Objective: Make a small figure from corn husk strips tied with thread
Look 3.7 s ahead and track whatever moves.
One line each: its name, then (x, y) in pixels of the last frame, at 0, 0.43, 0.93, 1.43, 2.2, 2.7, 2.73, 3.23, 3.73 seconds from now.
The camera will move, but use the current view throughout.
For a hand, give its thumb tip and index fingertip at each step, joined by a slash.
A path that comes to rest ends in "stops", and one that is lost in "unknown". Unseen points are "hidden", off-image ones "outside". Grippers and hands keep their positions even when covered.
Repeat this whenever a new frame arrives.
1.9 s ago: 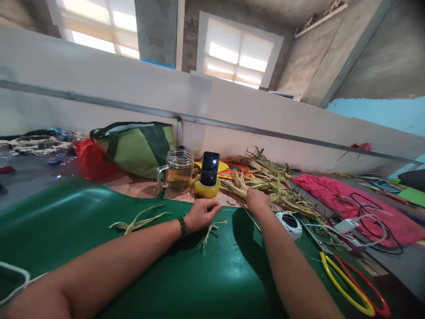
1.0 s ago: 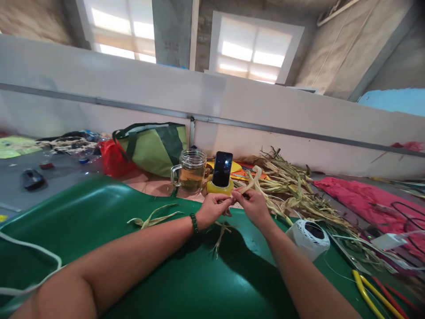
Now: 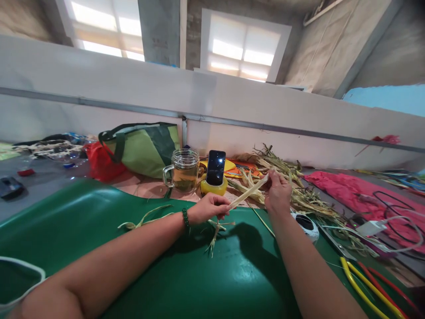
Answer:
pale corn husk strip: (248, 192) (247, 196) (253, 218) (219, 212) (240, 172) (207, 208) (206, 213) (206, 213) hidden
bunch of dried corn husks: (266, 183) (266, 183) (266, 183) (266, 183) (266, 183) (252, 185) (252, 185) (255, 153) (244, 161)
left hand: (236, 210)/(233, 212) (232, 218)/(232, 216) (235, 190)/(241, 203) (236, 199)/(229, 205) (213, 169)/(212, 176) (190, 204)/(191, 205) (192, 207)/(193, 204) (219, 195)/(220, 193) (231, 187)/(232, 193)
right hand: (269, 168)/(269, 175) (268, 169)/(268, 175) (249, 175)/(250, 180) (241, 177)/(241, 183) (271, 167)/(275, 170) (246, 200)/(249, 191) (247, 201)/(250, 192) (252, 176)/(257, 170) (251, 176)/(246, 167)

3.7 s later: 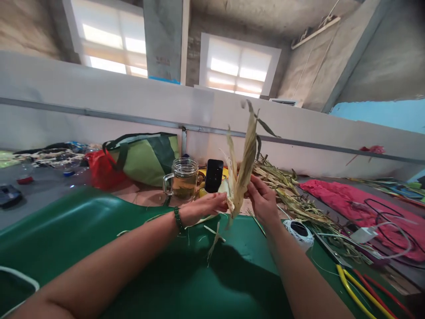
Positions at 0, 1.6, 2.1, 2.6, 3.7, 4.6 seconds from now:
bunch of dried corn husks: (241, 170) (191, 186) (193, 182) (197, 177) hidden hidden
broad corn husk leaf: hidden (257, 180) (277, 164) (298, 147) (222, 204) (227, 199)
left hand: (229, 195)/(230, 200) (224, 182)/(230, 186) unknown
right hand: (247, 183)/(243, 176) (244, 181)/(241, 186) unknown

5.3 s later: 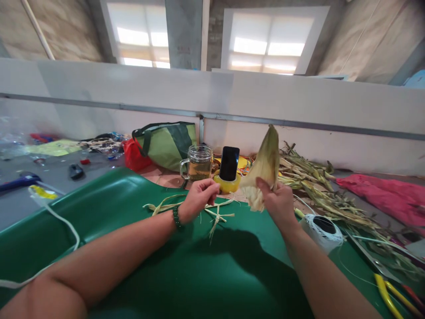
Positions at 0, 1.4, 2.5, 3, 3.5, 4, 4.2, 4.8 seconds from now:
broad corn husk leaf: (264, 170) (236, 176) (355, 147) (252, 199) (249, 189) stops
narrow tapered corn husk strip: hidden hidden (212, 169) (216, 183) (222, 186) (223, 180) (223, 182) (229, 194)
left hand: (228, 188)/(219, 198) (237, 208)/(227, 212) (212, 188)/(210, 191) (230, 197)/(225, 202) (234, 196)/(226, 208) (233, 200)/(227, 208) (233, 201)/(225, 205) (234, 203)/(226, 203)
right hand: (253, 181)/(255, 190) (227, 201)/(230, 206) (325, 167)/(321, 184) (251, 195)/(255, 191) (231, 208)/(229, 215) (231, 207)/(227, 210) (228, 207)/(227, 210) (224, 212)/(232, 205)

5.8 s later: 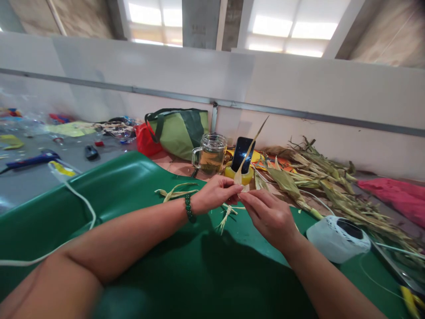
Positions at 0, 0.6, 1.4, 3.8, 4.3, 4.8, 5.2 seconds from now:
narrow tapered corn husk strip: (242, 167) (218, 188) (228, 200) (235, 243) (229, 210) (224, 187) (239, 184)
scissors with yellow and red handles: (410, 293) (410, 293) outside hidden (415, 306) (387, 278) (387, 278)
left hand: (249, 188)/(236, 198) (258, 204)/(249, 205) (265, 221)/(256, 220) (282, 253)/(272, 259) (259, 210)/(255, 213) (256, 218)/(250, 216) (254, 219)/(244, 218)
right hand: (245, 199)/(237, 200) (279, 203)/(270, 199) outside unknown

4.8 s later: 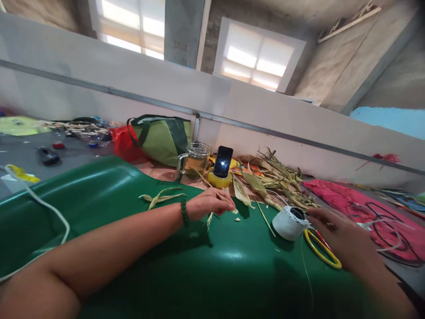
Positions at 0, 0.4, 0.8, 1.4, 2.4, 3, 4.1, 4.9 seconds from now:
narrow tapered corn husk strip: (211, 187) (224, 183) (233, 198) (235, 198) (234, 186) (234, 196) (233, 188) (232, 201)
left hand: (238, 209)/(233, 209) (236, 209)/(228, 211) (240, 205)/(229, 210) (235, 201)/(232, 206) (237, 199)/(231, 205) (239, 200)/(231, 206) (235, 204)/(231, 208) (231, 207)/(234, 209)
right hand: (303, 217)/(300, 219) (233, 214)/(226, 219) (231, 213)/(226, 213) (228, 206)/(236, 206) (233, 209)/(227, 208) (230, 205)/(234, 207) (232, 205)/(231, 208) (232, 203)/(233, 205)

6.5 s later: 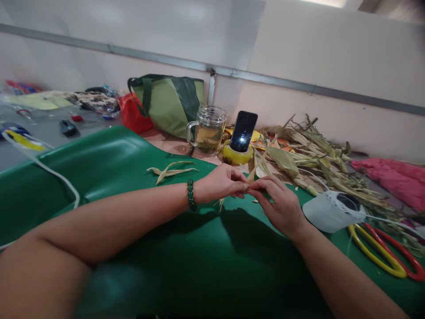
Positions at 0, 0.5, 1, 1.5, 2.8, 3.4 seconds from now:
narrow tapered corn husk strip: (254, 173) (261, 175) (261, 172) (253, 185) (261, 174) (264, 169)
left hand: (255, 190)/(249, 192) (252, 191)/(252, 193) (253, 189)/(252, 192) (246, 192)/(253, 196) (254, 188)/(253, 192) (249, 188)/(251, 195)

